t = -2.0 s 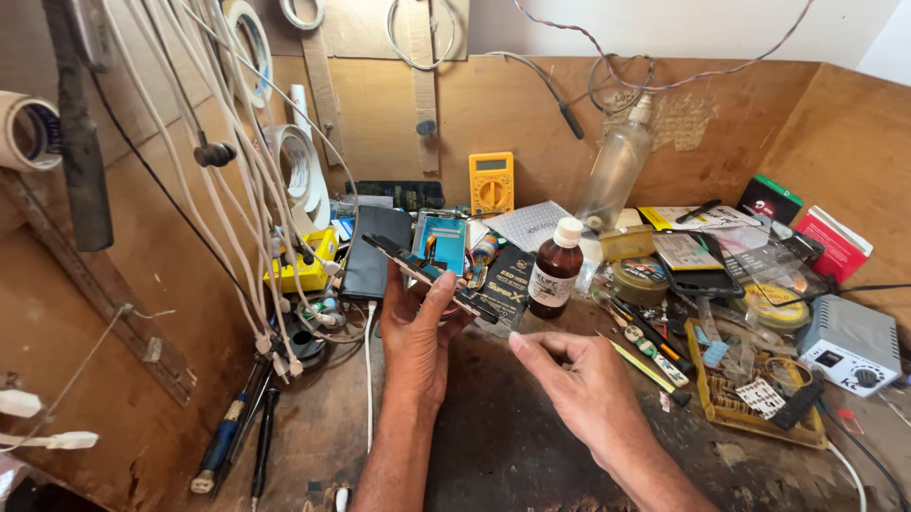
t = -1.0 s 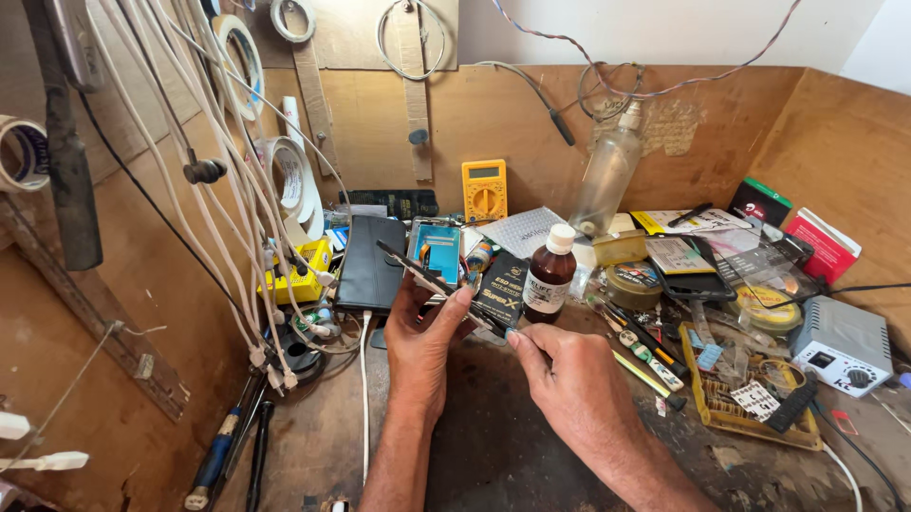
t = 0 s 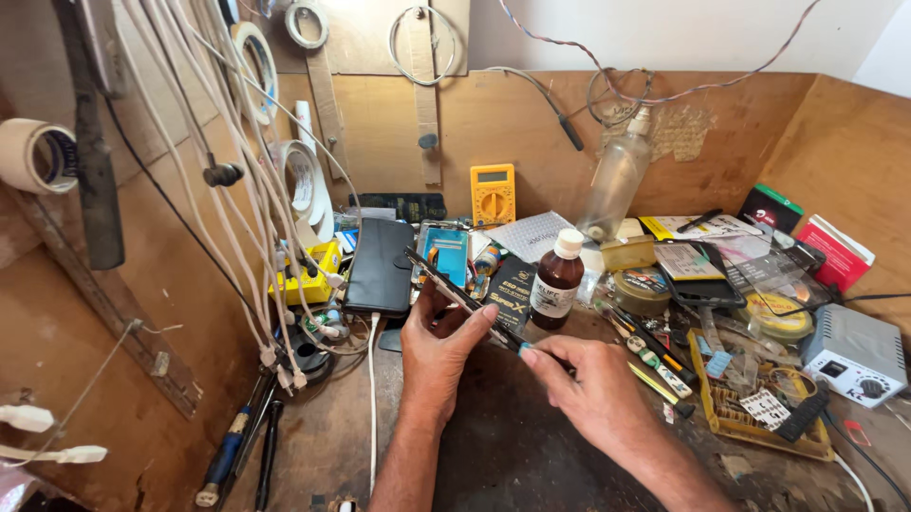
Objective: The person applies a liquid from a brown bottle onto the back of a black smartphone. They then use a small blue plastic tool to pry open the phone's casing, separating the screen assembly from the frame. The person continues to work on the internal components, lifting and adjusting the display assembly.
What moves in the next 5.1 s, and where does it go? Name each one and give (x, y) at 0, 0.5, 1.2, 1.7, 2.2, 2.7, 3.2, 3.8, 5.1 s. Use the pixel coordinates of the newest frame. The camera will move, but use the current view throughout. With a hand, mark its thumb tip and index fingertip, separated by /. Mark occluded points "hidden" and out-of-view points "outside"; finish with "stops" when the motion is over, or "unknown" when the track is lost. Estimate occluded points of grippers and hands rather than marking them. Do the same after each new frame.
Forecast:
small blue, white and yellow plastic tool: (525, 348) (564, 358) (507, 331) (506, 330) (511, 330) (522, 335) hidden hidden hidden
left hand: (489, 309)/(459, 274) (478, 304)/(450, 276) (481, 305)/(438, 275) (491, 311)/(432, 282) (499, 315)/(437, 285) (496, 313)/(439, 280) (497, 318)/(442, 277) (500, 318)/(444, 283) (498, 317)/(442, 288)
right hand: (527, 356)/(530, 357) (559, 352)/(545, 344) (514, 340)/(517, 325) (514, 336)/(519, 330) (514, 330)/(526, 327) (525, 341)/(533, 331) (500, 323)/(506, 311) (476, 309)/(486, 304) (461, 299)/(473, 297)

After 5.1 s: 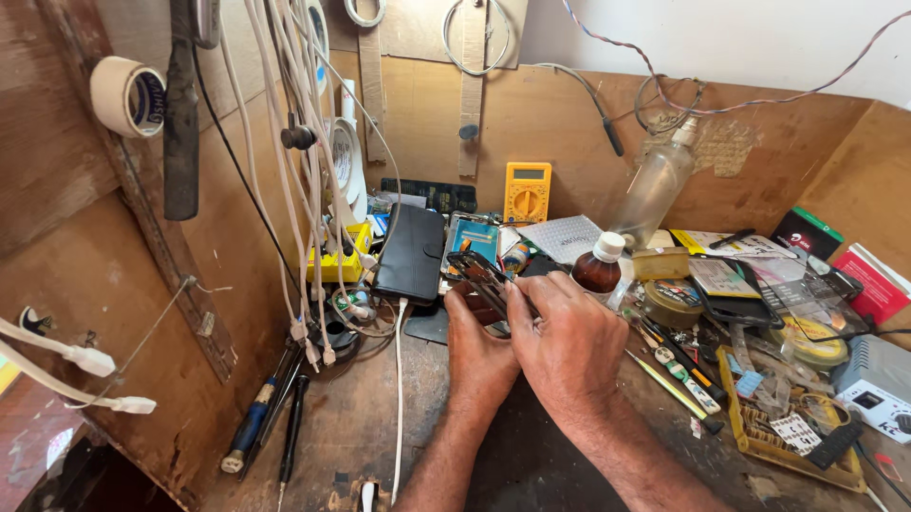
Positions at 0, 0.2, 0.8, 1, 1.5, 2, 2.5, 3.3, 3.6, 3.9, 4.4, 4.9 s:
black smartphone with loose screen: (491, 290) (490, 289) (499, 293) (503, 297) (505, 296) (502, 295) (506, 294) (518, 297) (515, 299) (522, 304) (543, 315) (546, 318)
small blue, white and yellow plastic tool: hidden hidden hidden hidden hidden hidden hidden (532, 267) (631, 297) (645, 329) hidden hidden
left hand: (537, 314)/(482, 280) (538, 315)/(481, 281) (552, 322)/(488, 281) (558, 330)/(488, 278) (558, 327)/(493, 279) (559, 331)/(494, 276) (560, 335)/(495, 277) (560, 330)/(500, 269) (545, 322)/(508, 275) (544, 324)/(521, 282) (561, 355)/(551, 289) (558, 358)/(546, 291)
right hand: (509, 291)/(521, 291) (508, 291)/(521, 290) (510, 282)/(520, 278) (514, 277)/(523, 274) (515, 282)/(524, 280) (517, 287)/(527, 282) (520, 282)/(528, 279) (548, 276)/(549, 274) (637, 303)/(636, 302) (652, 335)/(662, 338) (569, 310)/(577, 269) (539, 302)/(538, 260)

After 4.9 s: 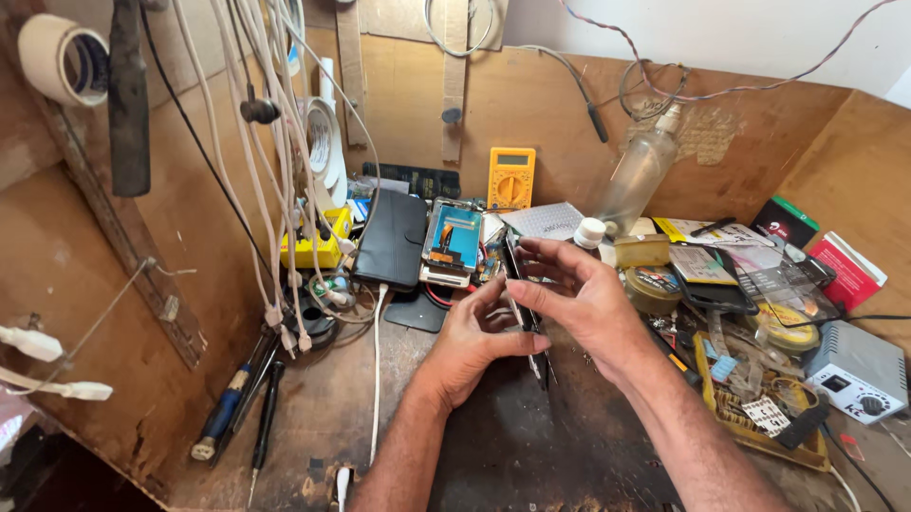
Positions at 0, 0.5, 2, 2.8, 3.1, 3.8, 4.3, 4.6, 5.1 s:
left hand: (537, 346)/(526, 279) (531, 340)/(523, 279) (511, 314)/(489, 247) (513, 306)/(490, 251) (511, 299)/(480, 252) (515, 301)/(488, 252) (515, 304)/(493, 254) (515, 303)/(496, 257) (513, 300)/(489, 255)
right hand: (518, 289)/(518, 247) (515, 285)/(518, 247) (509, 287)/(504, 244) (502, 288)/(501, 255) (537, 320)/(527, 296) (545, 355)/(525, 327) (544, 333)/(534, 325) (550, 325)/(552, 315) (555, 317)/(549, 318)

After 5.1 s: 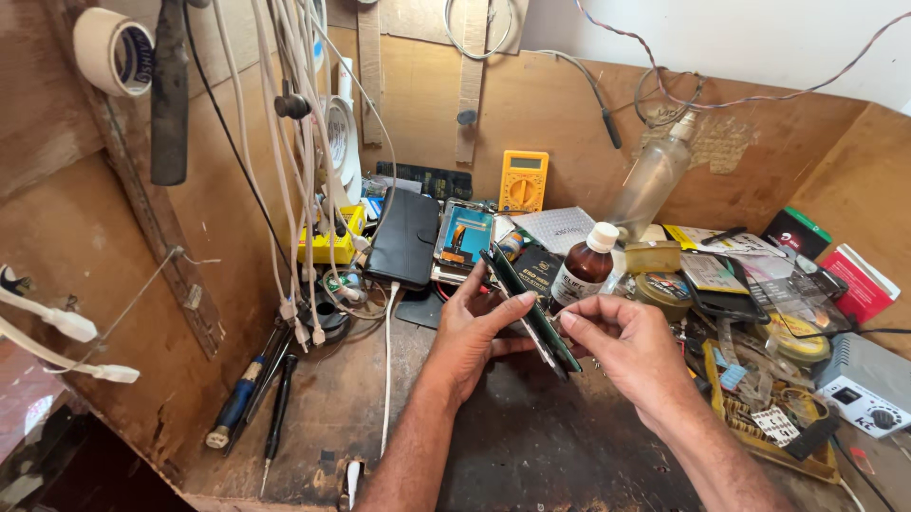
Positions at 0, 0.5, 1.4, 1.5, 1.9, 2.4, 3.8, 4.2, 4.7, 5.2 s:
black smartphone with loose screen: (528, 310) (522, 309) (518, 312) (517, 314) (505, 302) (500, 292) (503, 297) stops
left hand: (527, 300)/(503, 255) (524, 299)/(503, 251) (520, 297)/(508, 261) (521, 298)/(507, 259) (491, 280)/(489, 257) (473, 274)/(478, 253) (507, 286)/(498, 269) (529, 307)/(510, 267) (532, 318)/(508, 267) (510, 297)/(501, 271)
right hand: (567, 319)/(561, 319) (550, 345)/(544, 325) (546, 353)/(547, 326) (546, 354)/(549, 325) (570, 326)/(560, 315) (571, 329)/(557, 306) (538, 360)/(542, 320) (538, 364)/(546, 321) stops

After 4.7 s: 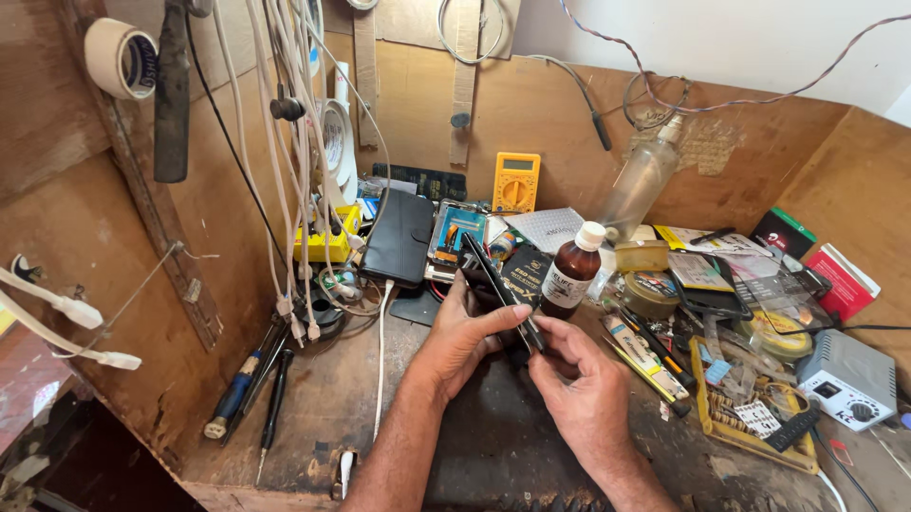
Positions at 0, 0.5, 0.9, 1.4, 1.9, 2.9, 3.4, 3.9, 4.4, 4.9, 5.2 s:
black smartphone with loose screen: (501, 294) (501, 295) (484, 292) (481, 292) (485, 294) (494, 293) (485, 294) (493, 299) stops
left hand: (522, 312)/(500, 262) (501, 291)/(493, 267) (463, 268)/(495, 269) (451, 266)/(501, 256) (457, 268)/(498, 270) (489, 278)/(503, 277) (473, 272)/(489, 269) (484, 276)/(501, 279) stops
right hand: (534, 356)/(540, 319) (532, 356)/(539, 319) (508, 370)/(520, 330) (528, 335)/(530, 313) (501, 292)/(499, 289) (500, 275)/(495, 289) (506, 279)/(498, 289) (508, 292)/(516, 285) (496, 297)/(497, 297) (497, 301)/(500, 305) (498, 298)/(502, 306)

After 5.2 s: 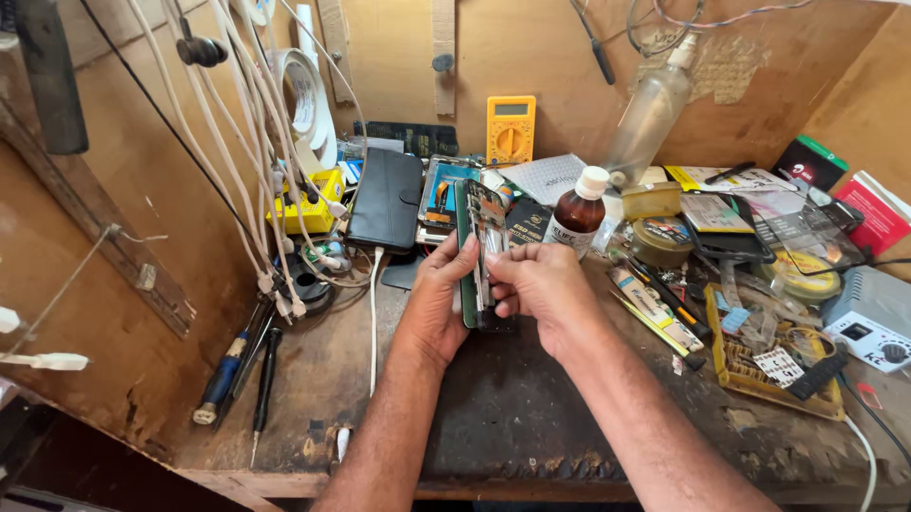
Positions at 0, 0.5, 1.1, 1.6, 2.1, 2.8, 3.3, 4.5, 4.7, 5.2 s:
right hand: (489, 258)/(494, 266) (498, 258)/(499, 265) (485, 286)/(490, 293) (519, 275)/(519, 287) (513, 282)/(519, 275) (500, 241)/(497, 254) (487, 237)/(487, 248) (505, 249)/(514, 234) (503, 248)/(504, 219) (504, 248)/(498, 218)

